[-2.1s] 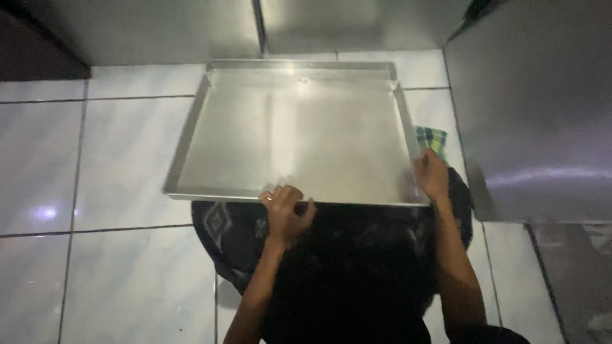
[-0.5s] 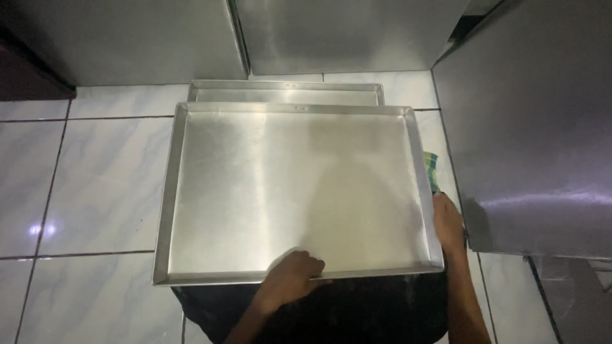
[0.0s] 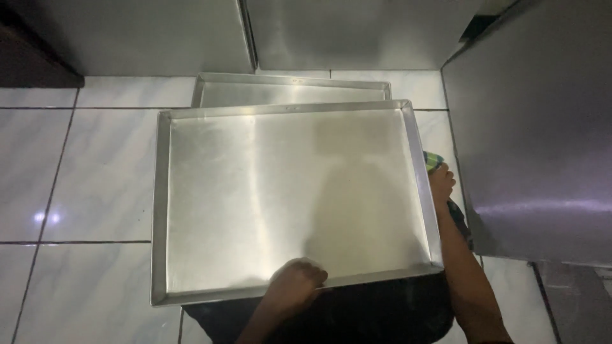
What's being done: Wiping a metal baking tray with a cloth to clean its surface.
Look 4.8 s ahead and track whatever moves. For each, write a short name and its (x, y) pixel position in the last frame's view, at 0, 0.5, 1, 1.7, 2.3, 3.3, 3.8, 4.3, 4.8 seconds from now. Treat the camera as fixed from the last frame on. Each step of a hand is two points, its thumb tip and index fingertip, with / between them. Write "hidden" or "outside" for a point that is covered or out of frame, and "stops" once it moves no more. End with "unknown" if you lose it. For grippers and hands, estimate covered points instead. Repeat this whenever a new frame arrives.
rectangular metal baking tray: (295, 198) (304, 205) (318, 203) stops
green plaid cloth: (434, 163) (435, 130) (325, 154) (312, 161) (297, 161) (308, 171) (314, 169) (318, 158) (314, 158)
left hand: (316, 289)/(317, 281) (324, 297)/(325, 294) (328, 299)/(329, 285) (301, 185)/(285, 174) (280, 187)/(277, 176) (293, 177)/(285, 163) (291, 189)/(309, 163) (294, 195)/(314, 172) (301, 197)/(308, 178)
right hand: (424, 171)/(441, 166) (446, 150)/(460, 135) (356, 167)/(364, 149) (356, 192)/(358, 178) (343, 190)/(342, 179) (346, 169)/(357, 158) (350, 171)/(358, 159) (348, 205)/(361, 167) (355, 197)/(361, 188)

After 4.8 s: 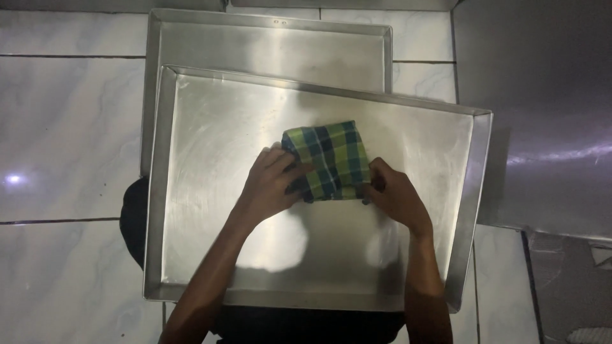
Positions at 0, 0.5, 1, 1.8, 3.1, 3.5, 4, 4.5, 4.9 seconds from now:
green plaid cloth: (327, 161) (317, 162) (316, 161) (326, 160) (313, 178) (320, 180) (320, 175) (326, 152) (322, 153)
left hand: (302, 190)/(311, 169) (280, 156)/(294, 165) (274, 153)/(294, 129) (273, 157)/(302, 153) (278, 179)/(271, 165) (284, 180)/(279, 177) (293, 195)/(288, 185) (298, 181)/(289, 161) (306, 180)/(309, 175)
right hand: (363, 189)/(370, 178) (344, 189)/(349, 172) (344, 199)/(345, 189) (374, 164)/(376, 158) (365, 178)/(373, 182) (355, 174)/(356, 165) (335, 196)/(347, 175) (355, 182)/(359, 165) (326, 188)/(353, 168)

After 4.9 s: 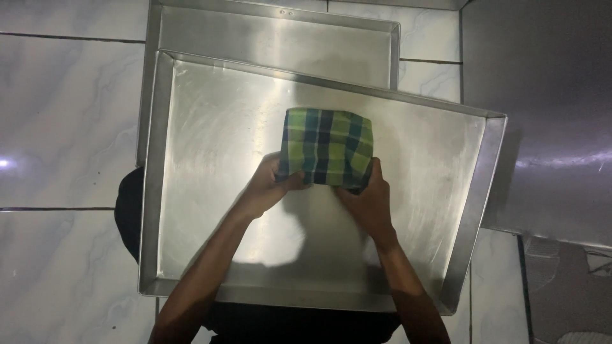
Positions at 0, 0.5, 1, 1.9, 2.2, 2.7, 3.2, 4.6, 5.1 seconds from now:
green plaid cloth: (327, 148) (328, 147) (332, 144) (330, 161) (326, 170) (325, 183) (333, 187) (287, 145) (266, 131)
left hand: (309, 175)/(313, 170) (298, 178)/(286, 152) (321, 183)/(322, 144) (313, 160)/(308, 126) (307, 156)/(298, 125) (305, 158)/(307, 151) (310, 161)/(313, 158) (309, 177)/(316, 125) (307, 171)/(299, 114)
right hand: (330, 184)/(357, 165) (357, 190)/(367, 169) (328, 188)/(345, 144) (346, 167)/(363, 138) (342, 162)/(353, 139) (355, 166)/(358, 158) (354, 162)/(364, 152) (375, 158)/(371, 149) (370, 159)/(369, 150)

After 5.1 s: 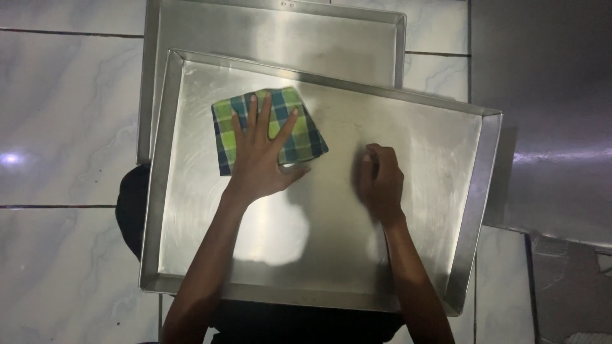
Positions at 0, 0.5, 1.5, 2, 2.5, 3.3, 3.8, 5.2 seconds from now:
green plaid cloth: (266, 130) (263, 131) (268, 135) (301, 153) (337, 211) (336, 209) (299, 157) (290, 147)
left hand: (307, 170)/(298, 113) (307, 147)/(309, 139) (288, 143)/(275, 93) (326, 168)/(317, 113) (356, 249)/(378, 195) (352, 241)/(380, 213) (324, 187)/(338, 146) (321, 179)/(329, 138)
right hand: (370, 157)/(368, 148) (366, 156)/(367, 145) (367, 157)/(367, 145) (378, 158)/(376, 146) (408, 148)/(403, 139) (418, 147)/(408, 141) (414, 148)/(404, 143) (407, 146)/(393, 143)

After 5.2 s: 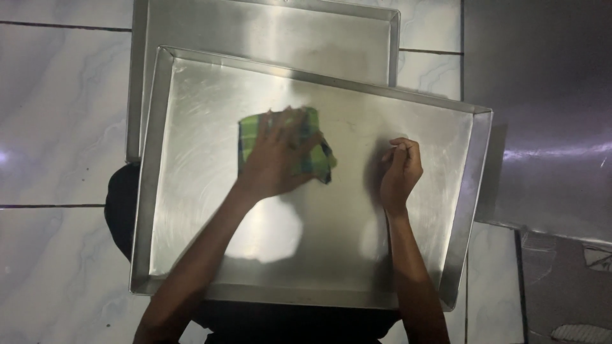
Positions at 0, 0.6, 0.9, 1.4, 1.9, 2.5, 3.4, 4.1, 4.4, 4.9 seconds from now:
green plaid cloth: (283, 146) (326, 197) (322, 189) (261, 126) (207, 109) (263, 133) (338, 237) (308, 171) (277, 141) (221, 112)
left hand: (315, 178)/(323, 137) (345, 227)/(373, 196) (340, 211)/(364, 183) (285, 151)/(295, 108) (250, 119)/(232, 81) (298, 159)/(299, 119) (353, 282)/(372, 250) (332, 202)/(346, 167) (311, 172)/(310, 133) (270, 128)/(240, 93)

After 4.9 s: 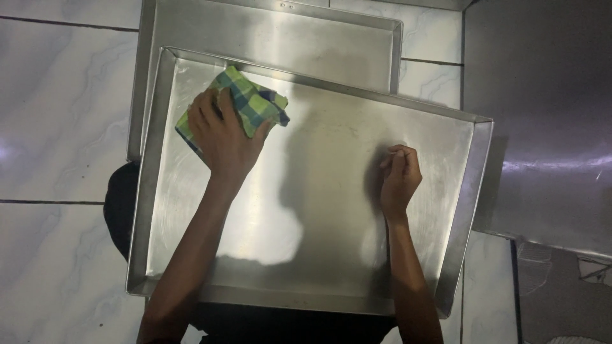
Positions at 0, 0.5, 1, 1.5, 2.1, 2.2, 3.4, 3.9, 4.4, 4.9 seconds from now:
rectangular metal baking tray: (309, 183) (311, 184) (310, 189) (310, 189) (317, 205) (317, 206) (324, 201) (319, 186) (306, 200) (307, 199)
green plaid cloth: (229, 111) (280, 129) (328, 184) (338, 190) (337, 194) (336, 197) (343, 199) (337, 198) (337, 225) (359, 216)
left hand: (278, 128)/(250, 93) (309, 157)/(307, 116) (356, 212)/(360, 188) (207, 113)/(213, 99) (196, 135)/(189, 114) (188, 138)/(184, 117) (171, 154)/(159, 132) (215, 154)/(217, 138) (256, 163)/(255, 136) (255, 164)/(255, 136)
right hand: (401, 151)/(389, 149) (400, 149)/(388, 148) (344, 173)/(356, 163) (300, 216)/(308, 162) (303, 219)/(304, 170) (302, 221)/(303, 171) (302, 209)/(315, 169) (297, 207)/(315, 169) (306, 241)/(318, 204) (330, 214)/(352, 185)

